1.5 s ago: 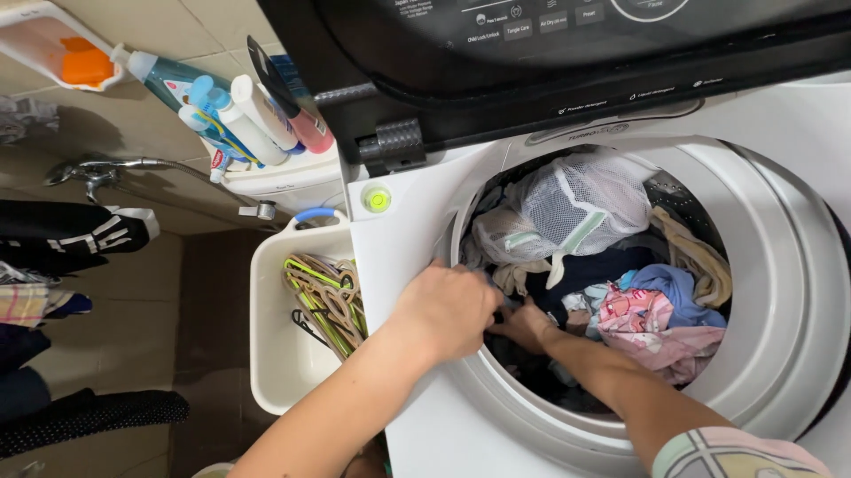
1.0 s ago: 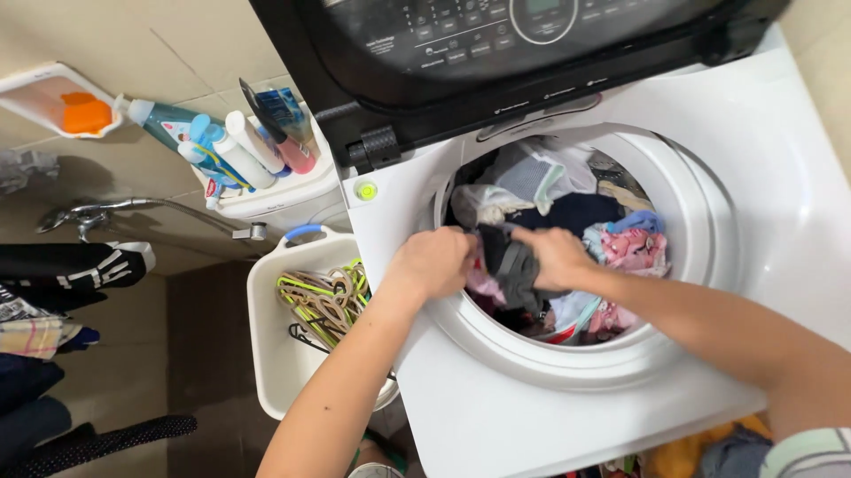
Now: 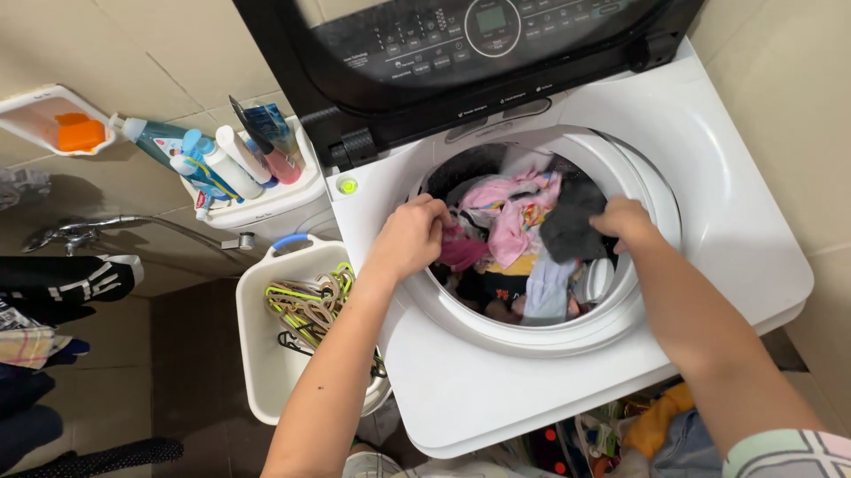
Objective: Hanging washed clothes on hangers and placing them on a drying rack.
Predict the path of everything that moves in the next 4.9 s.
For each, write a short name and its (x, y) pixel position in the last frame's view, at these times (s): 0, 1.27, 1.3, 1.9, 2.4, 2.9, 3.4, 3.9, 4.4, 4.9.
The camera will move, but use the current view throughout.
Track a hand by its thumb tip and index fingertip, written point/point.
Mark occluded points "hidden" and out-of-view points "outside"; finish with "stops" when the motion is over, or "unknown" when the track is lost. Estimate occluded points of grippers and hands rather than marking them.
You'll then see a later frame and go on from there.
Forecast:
black printed T-shirt: (495, 289) (470, 221) (466, 220) (256, 333) (152, 431) outside outside outside outside outside
dark grey garment: (574, 223) (579, 258) stops
left hand: (435, 223)/(444, 224) (448, 215)/(448, 193) (446, 223)/(442, 192) (199, 344)/(212, 328) (151, 454)/(91, 410) outside outside outside outside outside
right hand: (581, 215)/(603, 212) (490, 186)/(488, 164) (485, 177)/(484, 163) (350, 299)/(351, 267) (177, 436)/(155, 383) (128, 400)/(125, 377) outside outside outside/(130, 477) outside

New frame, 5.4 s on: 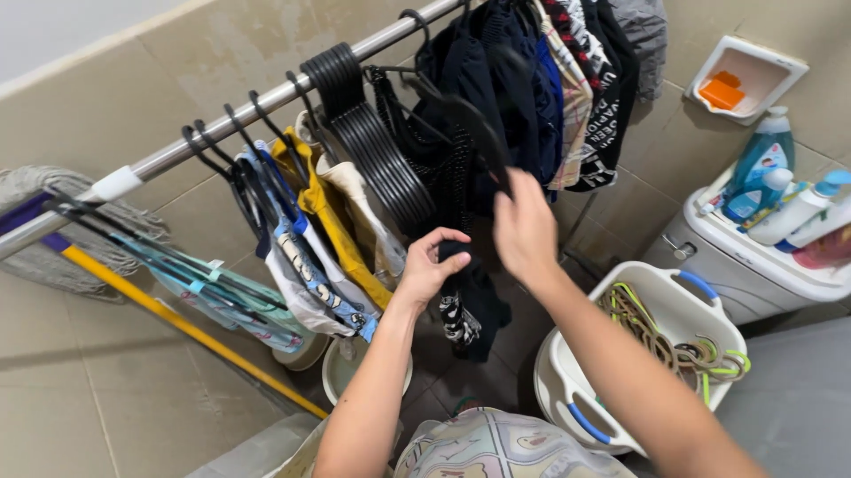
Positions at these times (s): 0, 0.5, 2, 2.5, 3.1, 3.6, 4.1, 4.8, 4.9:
black printed T-shirt: (468, 305) (526, 293) (643, 386) (684, 410) (637, 418) (514, 422) (372, 460) (296, 308) (302, 311)
black plastic hanger: (472, 122) (608, 344) (682, 345) (718, 371) (642, 349) (515, 362) (274, 346) (214, 221) (222, 218)
mint green clothes on hangers: (213, 292) (213, 292) (213, 292) (213, 292) (213, 292) (213, 292) (196, 284) (194, 275) (194, 275)
left hand: (468, 257)/(466, 239) (538, 267)/(544, 233) (595, 297)/(599, 295) (588, 287)/(596, 280) (555, 309)/(570, 302) (308, 284)/(304, 271) (239, 300)/(183, 265) (233, 282)/(208, 255) (243, 284)/(220, 252)
right hand: (521, 214)/(520, 194) (611, 393)/(613, 384) (723, 417)/(724, 402) (777, 459)/(779, 435) (682, 418)/(691, 405) (549, 413)/(548, 372) (324, 371)/(337, 333) (241, 276)/(254, 237) (259, 273)/(264, 230)

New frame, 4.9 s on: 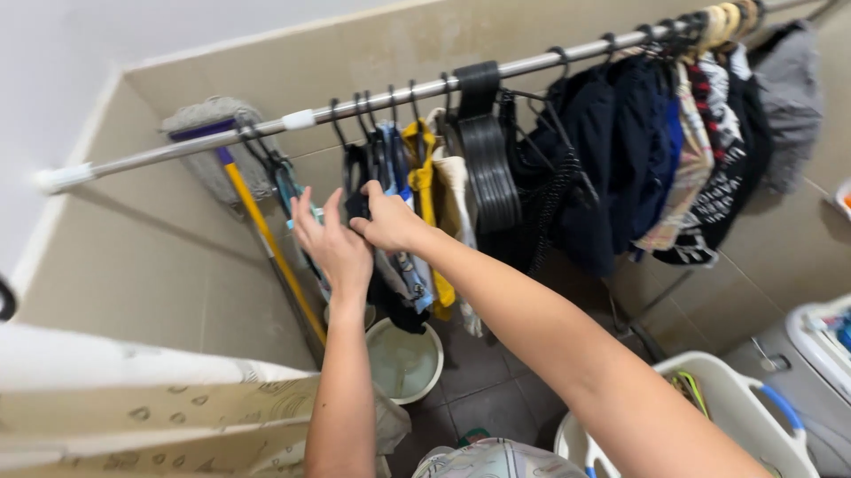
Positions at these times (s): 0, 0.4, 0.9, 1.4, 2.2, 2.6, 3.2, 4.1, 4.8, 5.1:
black printed T-shirt: (379, 266) (396, 259) stops
light pink cartoon-print shirt: outside outside outside outside outside outside outside outside (634, 367) (575, 358)
black plastic hanger: (351, 166) (380, 173) stops
left hand: (341, 228)/(334, 196) (556, 300)/(578, 286) outside outside outside outside outside (644, 364)/(625, 363) (569, 316)/(593, 311) (547, 318)/(574, 296)
right hand: (355, 224)/(368, 192) (596, 298)/(612, 260) outside outside outside outside outside (741, 454)/outside (674, 340)/(685, 347) (568, 239)/(569, 226)

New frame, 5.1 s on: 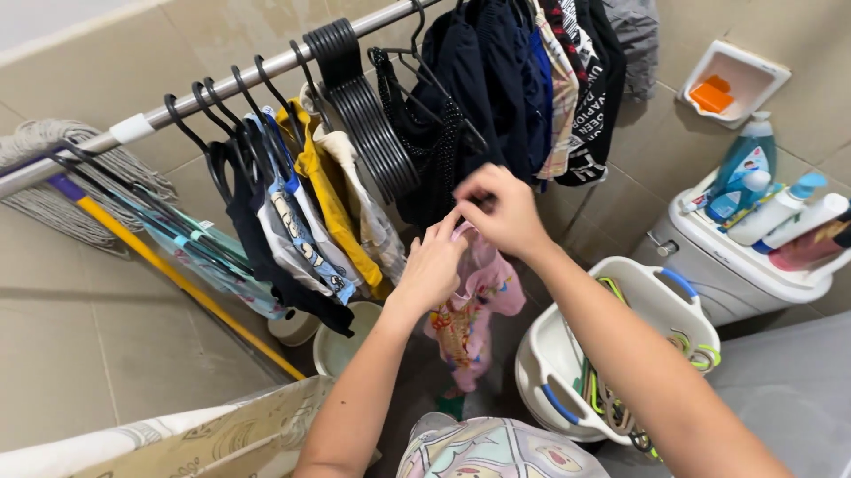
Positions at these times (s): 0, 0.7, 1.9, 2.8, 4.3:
light pink cartoon-print shirt: (472, 305) (444, 270) (538, 343) (543, 351) (271, 368)
black plastic hanger: hidden (404, 81) (523, 283) (516, 278) (177, 243)
mint green clothes on hangers: (206, 259) (206, 259) (206, 259) (206, 259) (155, 253)
left hand: (452, 273)/(472, 246) (431, 260)/(456, 234) (492, 247)/(506, 231) (491, 264)/(508, 258) (191, 264)/(141, 234)
right hand: (452, 192)/(450, 179) (435, 130)/(437, 118) (578, 357)/(559, 325) (577, 353)/(582, 314) (216, 318)/(225, 296)

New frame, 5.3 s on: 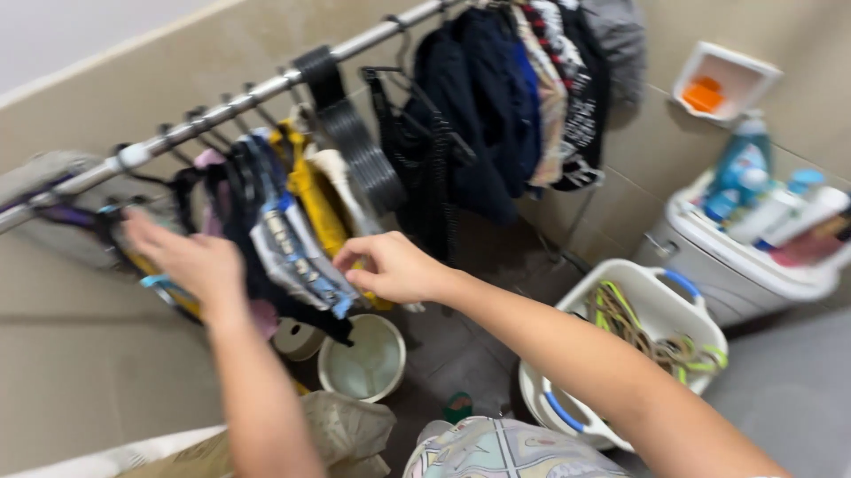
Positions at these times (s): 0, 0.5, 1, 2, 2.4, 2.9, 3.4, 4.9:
bright pink dress with floral skirt: hidden outside outside outside outside outside hidden (514, 315)
mint green clothes on hangers: (153, 259) hidden hidden hidden hidden hidden hidden (174, 305)
right hand: (355, 278)/(344, 268) (593, 369)/(577, 351) outside outside outside outside outside (567, 234)/(562, 251)

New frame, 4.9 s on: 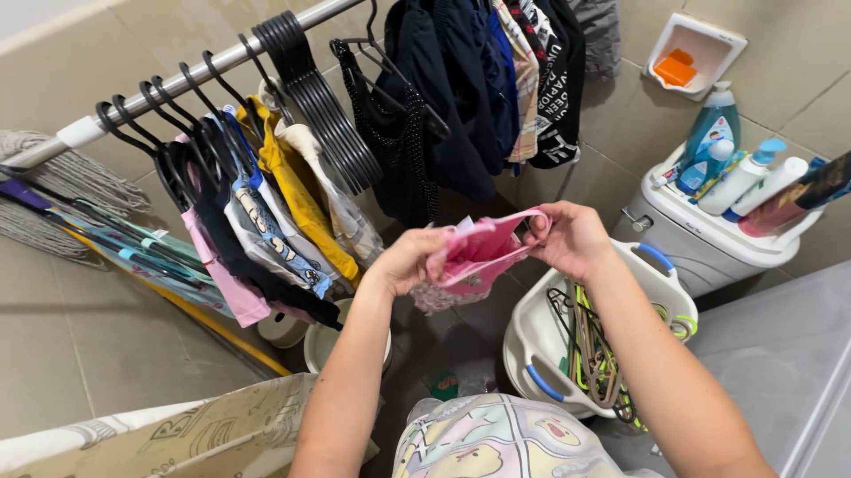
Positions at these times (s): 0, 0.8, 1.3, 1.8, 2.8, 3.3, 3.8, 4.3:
bright pink dress with floral skirt: (476, 259) (417, 224) (363, 219) (395, 206) (709, 346) (761, 351) (699, 369) (711, 353)
black plastic hanger: hidden hidden (360, 113) (435, 83) (607, 277) (638, 287) (597, 286) (593, 276)
left hand: (450, 242)/(459, 254) (405, 215)/(416, 222) (399, 206)/(406, 210) (416, 190)/(422, 176) (606, 277)/(607, 251) (613, 256)/(621, 241) (574, 252)/(568, 252) (560, 250)/(552, 246)
right hand: (548, 204)/(543, 220) (494, 203)/(496, 209) (369, 136)/(370, 132) (500, 151)/(501, 148) (643, 315)/(646, 306) (748, 345)/(660, 302) (673, 315)/(665, 323) (666, 306)/(664, 309)

